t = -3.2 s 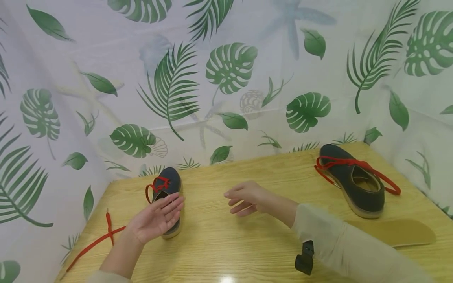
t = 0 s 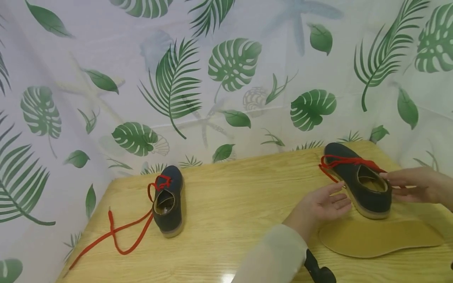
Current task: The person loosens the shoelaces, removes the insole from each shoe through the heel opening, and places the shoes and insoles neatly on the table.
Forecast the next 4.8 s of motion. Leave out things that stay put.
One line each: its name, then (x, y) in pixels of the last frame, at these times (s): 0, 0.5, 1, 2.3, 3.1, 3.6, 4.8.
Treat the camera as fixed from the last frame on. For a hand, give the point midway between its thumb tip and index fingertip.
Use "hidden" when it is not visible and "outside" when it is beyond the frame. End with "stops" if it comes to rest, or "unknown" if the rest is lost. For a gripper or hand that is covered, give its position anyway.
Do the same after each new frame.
navy shoe with red laces: hidden (353, 179) (345, 180) (321, 183) (309, 185) (302, 187) (288, 189)
red shoelace: (350, 162) (344, 161) (336, 163) (310, 168) (298, 171) (290, 175) (283, 179)
left hand: (341, 184) (343, 182) (339, 183) (317, 185) (308, 189) (304, 192) (305, 197)

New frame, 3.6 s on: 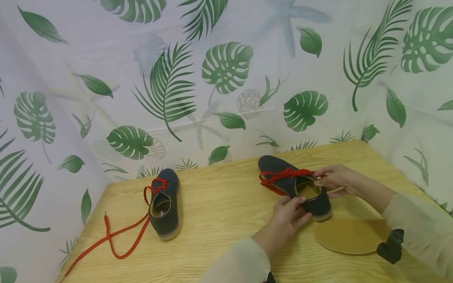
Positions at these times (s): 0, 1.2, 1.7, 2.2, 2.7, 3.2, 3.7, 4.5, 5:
navy shoe with red laces: (296, 186) (282, 189) (281, 191) (280, 190) (276, 192) (271, 192) (263, 193) (253, 199) (247, 200)
red shoelace: (285, 175) (277, 179) (277, 178) (279, 178) (277, 179) (271, 181) (263, 183) (252, 190) (245, 191)
left hand: (299, 192) (299, 196) (275, 197) (267, 179) (271, 184) (267, 186) unknown
right hand: (313, 177) (312, 187) (313, 187) (312, 189) (313, 186) (310, 182) (302, 183) (290, 188) (284, 188)

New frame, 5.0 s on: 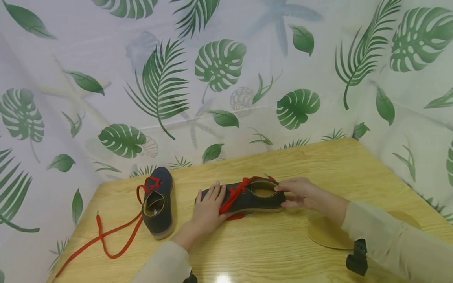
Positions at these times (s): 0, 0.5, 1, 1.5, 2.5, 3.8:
red shoelace: (239, 189) (234, 190) (223, 191) (219, 200) hidden (210, 192)
left hand: (237, 194) (229, 190) (220, 194) (223, 208) unknown

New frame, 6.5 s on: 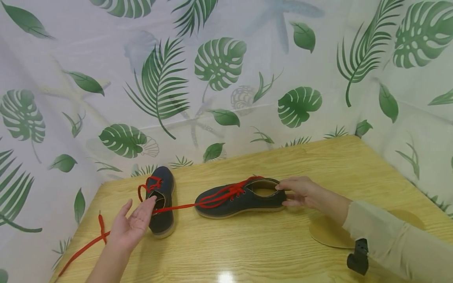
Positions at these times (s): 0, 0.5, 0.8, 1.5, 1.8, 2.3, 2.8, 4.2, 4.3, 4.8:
red shoelace: (197, 204) (197, 204) (197, 204) (197, 204) (197, 204) (216, 200) (220, 194) (193, 180) (193, 180) (183, 188)
left hand: (154, 194) (185, 179) (199, 177) (230, 165) (243, 166) (253, 181) (246, 170) (147, 159) (144, 160) (122, 176)

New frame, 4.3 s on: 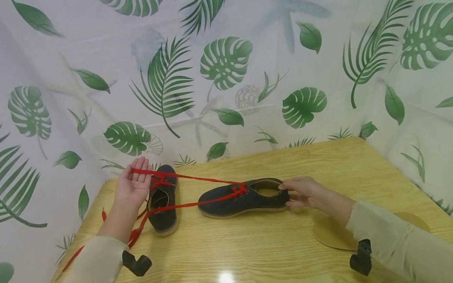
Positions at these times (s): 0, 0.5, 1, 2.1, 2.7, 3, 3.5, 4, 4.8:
red shoelace: (197, 179) (186, 187) hidden (186, 203) (192, 200) stops
left hand: (149, 158) (126, 173) unknown

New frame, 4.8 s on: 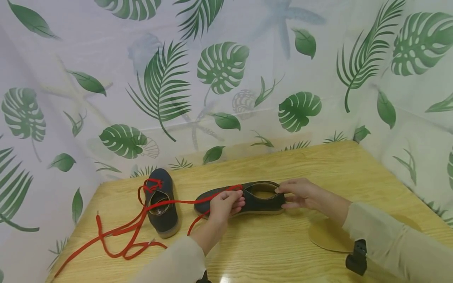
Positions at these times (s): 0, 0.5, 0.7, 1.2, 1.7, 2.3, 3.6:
red shoelace: (189, 202) (188, 201) (187, 200) (188, 200) (189, 200) (194, 196) (190, 177)
left hand: (248, 188) (247, 185) (247, 186) (245, 189) (241, 187) (233, 179) (200, 167)

